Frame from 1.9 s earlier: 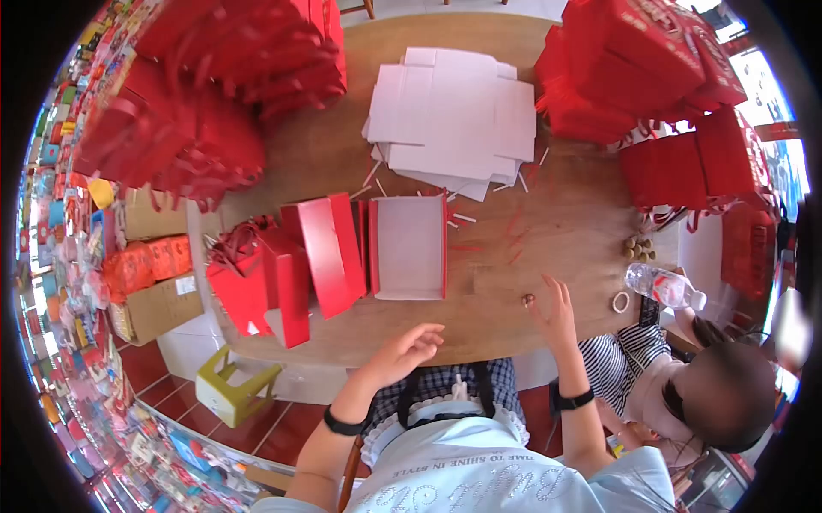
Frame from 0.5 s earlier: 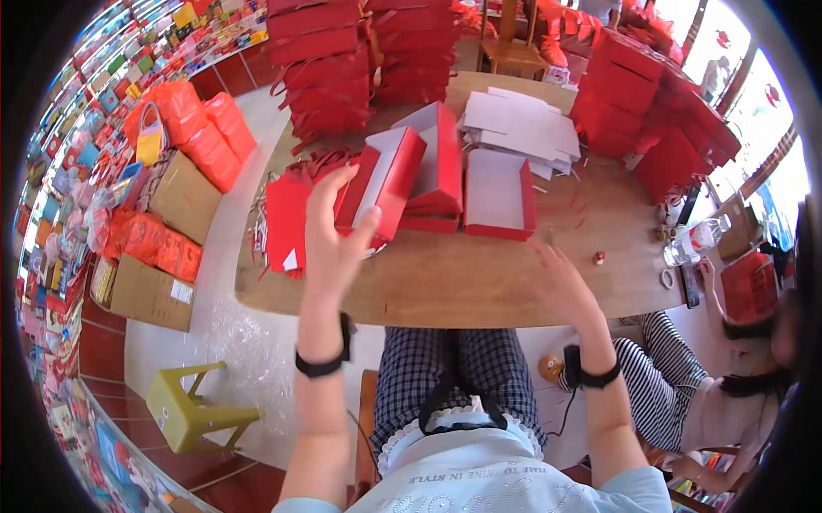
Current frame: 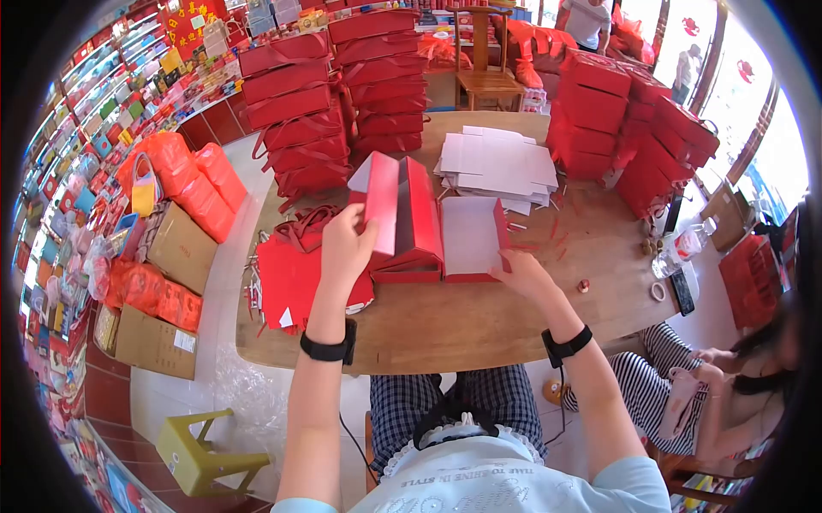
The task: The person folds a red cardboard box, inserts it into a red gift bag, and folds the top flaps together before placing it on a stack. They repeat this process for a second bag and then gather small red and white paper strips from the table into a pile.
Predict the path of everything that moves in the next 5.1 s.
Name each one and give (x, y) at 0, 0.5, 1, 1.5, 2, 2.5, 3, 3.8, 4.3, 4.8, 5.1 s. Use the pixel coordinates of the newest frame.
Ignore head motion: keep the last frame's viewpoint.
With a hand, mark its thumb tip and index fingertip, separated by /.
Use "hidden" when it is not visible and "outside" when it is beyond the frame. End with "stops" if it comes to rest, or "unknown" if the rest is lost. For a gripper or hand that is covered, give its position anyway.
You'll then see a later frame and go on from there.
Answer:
red cardboard tray with white interior: (375, 205) (385, 198) (395, 198) (384, 207) (389, 202) (391, 198) (440, 162) (427, 186) (396, 140) stops
stack of nested red cardboard trays: (414, 231) (411, 250) (411, 252) (409, 252) (409, 250) (410, 249) (453, 225) (457, 235) (417, 177) stops
red cardboard tray with white interior: (473, 237) (473, 237) (473, 237) (473, 237) (473, 237) (473, 237) (473, 237) (453, 265) (416, 213) stops
red gift bag with ribbon handles: (298, 273) (298, 273) (298, 273) (298, 273) (298, 273) (298, 273) (298, 273) (298, 273) (298, 273) (298, 273) (315, 271)
left hand: (380, 222)/(373, 212) (404, 196)/(408, 191) (405, 202)/(415, 192) (363, 192)/(365, 179) (357, 205)/(368, 205) (349, 198)/(376, 203) (390, 163)/(420, 168) (397, 204)/(417, 206) (368, 150)/(387, 157) (304, 220)/(300, 207) (288, 297)/(269, 284)
right hand: (491, 271)/(503, 255) (426, 215)/(429, 223) (430, 220)/(437, 222) (427, 217)/(432, 229) (438, 211)/(439, 221) (442, 206)/(433, 214) (499, 177)/(475, 189) (490, 185)/(461, 204) (446, 145)/(424, 162) (448, 177)/(451, 166) (348, 273)/(366, 250)

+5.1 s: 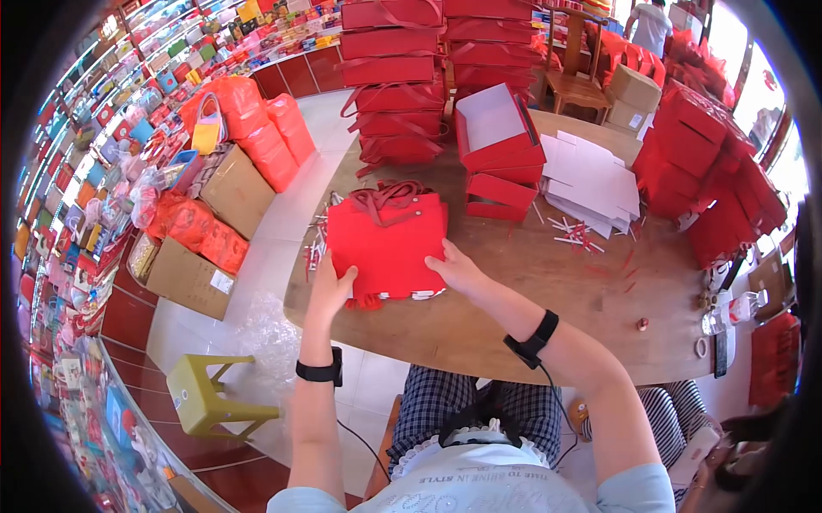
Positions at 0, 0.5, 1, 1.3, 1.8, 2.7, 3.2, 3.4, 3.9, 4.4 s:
red gift bag with ribbon handles: (388, 246) (389, 255) (386, 272) (519, 300) (588, 323) (583, 327) (586, 324) (591, 320) (579, 318) (560, 304)
left hand: (354, 268)/(334, 249) (361, 261)/(335, 242) (341, 293)/(346, 286) (462, 374)/(457, 345) (495, 360)/(495, 334) (491, 355)/(499, 340) (499, 363)/(504, 343) (504, 360)/(507, 344) (497, 362)/(496, 348) (479, 351)/(477, 339)
right hand: (426, 257)/(446, 236) (424, 261)/(440, 239) (452, 302)/(476, 254) (550, 326)/(584, 290) (603, 330)/(616, 305) (646, 316)/(624, 313) (646, 312)/(639, 301) (629, 318)/(652, 298) (611, 325)/(635, 292) (594, 341)/(618, 293)

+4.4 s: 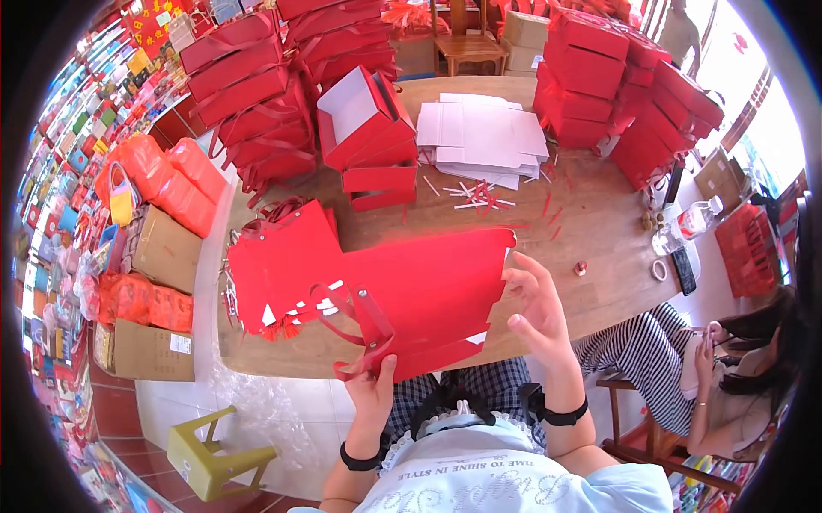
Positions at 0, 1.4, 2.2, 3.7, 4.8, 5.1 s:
red gift bag with ribbon handles: (426, 301) (448, 308) (441, 372) (444, 321) (467, 298) (472, 297)
left hand: (390, 355)/(385, 343) (404, 370)/(401, 360) (380, 345)/(407, 351) (382, 292)/(369, 277) (390, 291)/(395, 257) (416, 287)/(409, 262)
right hand: (502, 319)/(519, 256) (489, 333)/(481, 312) (498, 361)/(479, 349) (509, 314)/(501, 308) (533, 277)/(527, 250) (528, 278)/(531, 253)

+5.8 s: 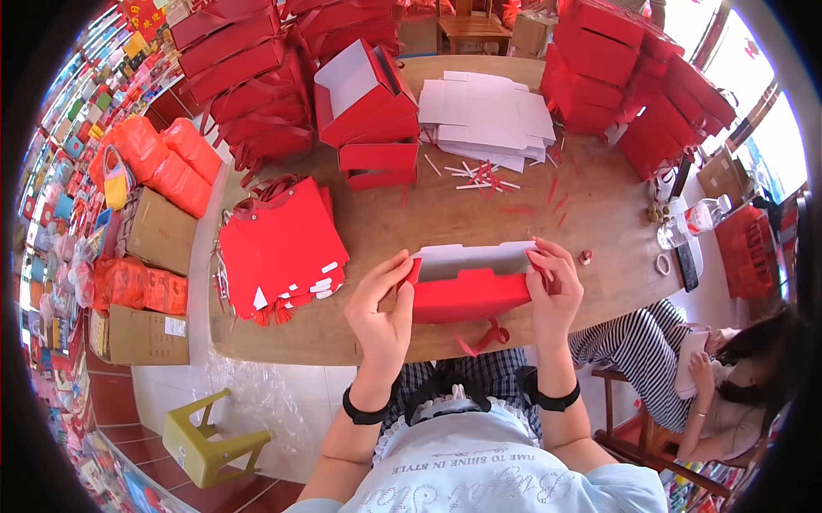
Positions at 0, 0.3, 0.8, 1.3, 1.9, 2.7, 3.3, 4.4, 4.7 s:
red gift bag with ribbon handles: (473, 287) (462, 290) (462, 287) (460, 291) (460, 293) (460, 293) (459, 283) stops
left hand: (407, 281)/(406, 261) (395, 279)/(396, 261) (404, 280)/(406, 266) (403, 276)/(407, 258) (420, 287)/(418, 267) (422, 276)/(424, 253) (427, 297)/(402, 236) (426, 302)/(396, 239) (427, 302)/(400, 243)
right hand: (532, 270)/(533, 254) (521, 275)/(522, 260) (524, 271)/(518, 258) (521, 269)/(525, 257) (515, 277)/(520, 259) (512, 272)/(499, 256) (534, 287)/(532, 248) outside outside

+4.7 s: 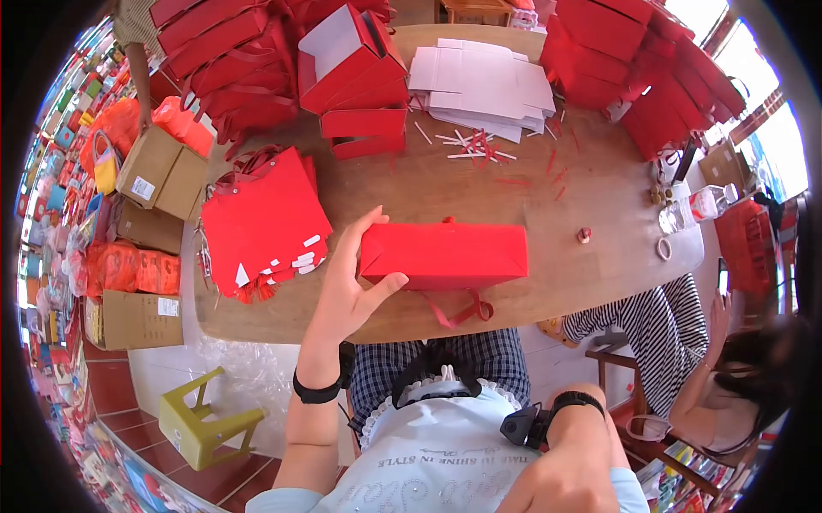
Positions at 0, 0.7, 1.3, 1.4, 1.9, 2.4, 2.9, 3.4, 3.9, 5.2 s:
red cardboard tray with white interior: (337, 50) (337, 50) (337, 50) (337, 50) (337, 50) (337, 50) (338, 52) (318, 20) (380, 157) (423, 219)
red gift bag with ribbon handles: (444, 254) (441, 252) (427, 251) (400, 264) (423, 306) (400, 259) (345, 293) (314, 302) (318, 286) (328, 261)
left hand: (410, 280)/(381, 214) (405, 279)/(376, 219) (385, 336)/(374, 282) (392, 345)/(374, 282) (341, 303)/(370, 274) (340, 295)/(347, 261) (297, 346)/(313, 304) (266, 331)/(291, 307) (271, 333)/(288, 292) (290, 299)/(297, 286)

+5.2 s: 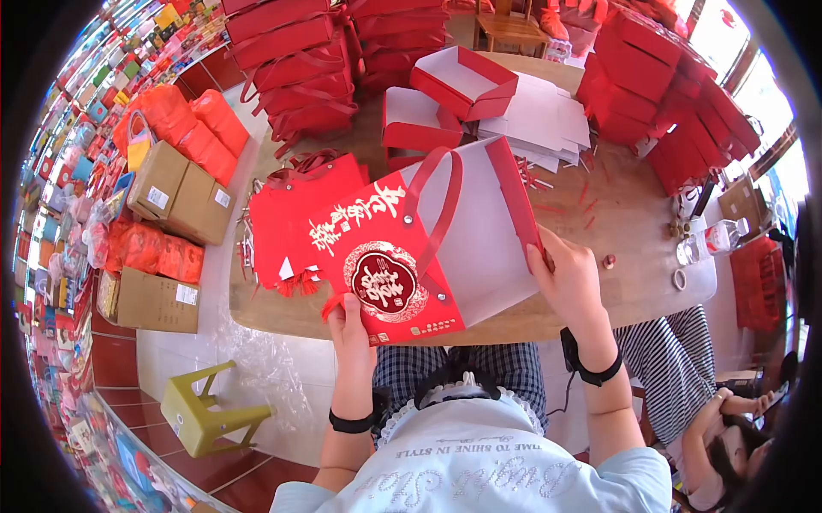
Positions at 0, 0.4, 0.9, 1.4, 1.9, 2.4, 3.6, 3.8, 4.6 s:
red cardboard tray with white interior: (473, 233) (480, 236) (510, 255) hidden hidden hidden hidden hidden hidden
red gift bag with ribbon handles: (381, 263) (397, 262) (447, 272) (448, 266) (509, 245) (535, 214) stops
red gift bag with ribbon handles: (289, 218) (289, 218) (289, 218) (289, 218) (289, 218) (289, 218) (429, 316) (462, 315) (493, 349)
left hand: (345, 293)/(349, 282) (365, 297)/(347, 274) (416, 301)/(382, 266) (414, 296)/(391, 268) (369, 283)/(364, 259) (288, 262)/(272, 242) (299, 311)/(264, 267) (413, 312)/(410, 304) (456, 328)/(455, 318)
right hand: (535, 247)/(532, 227) (516, 263)/(516, 244) (517, 242)/(527, 216) (537, 264)/(513, 228) (546, 259)/(548, 237) (379, 251)/(390, 210) (415, 259)/(415, 247) (461, 275)/(461, 254) (530, 344)/(519, 332)

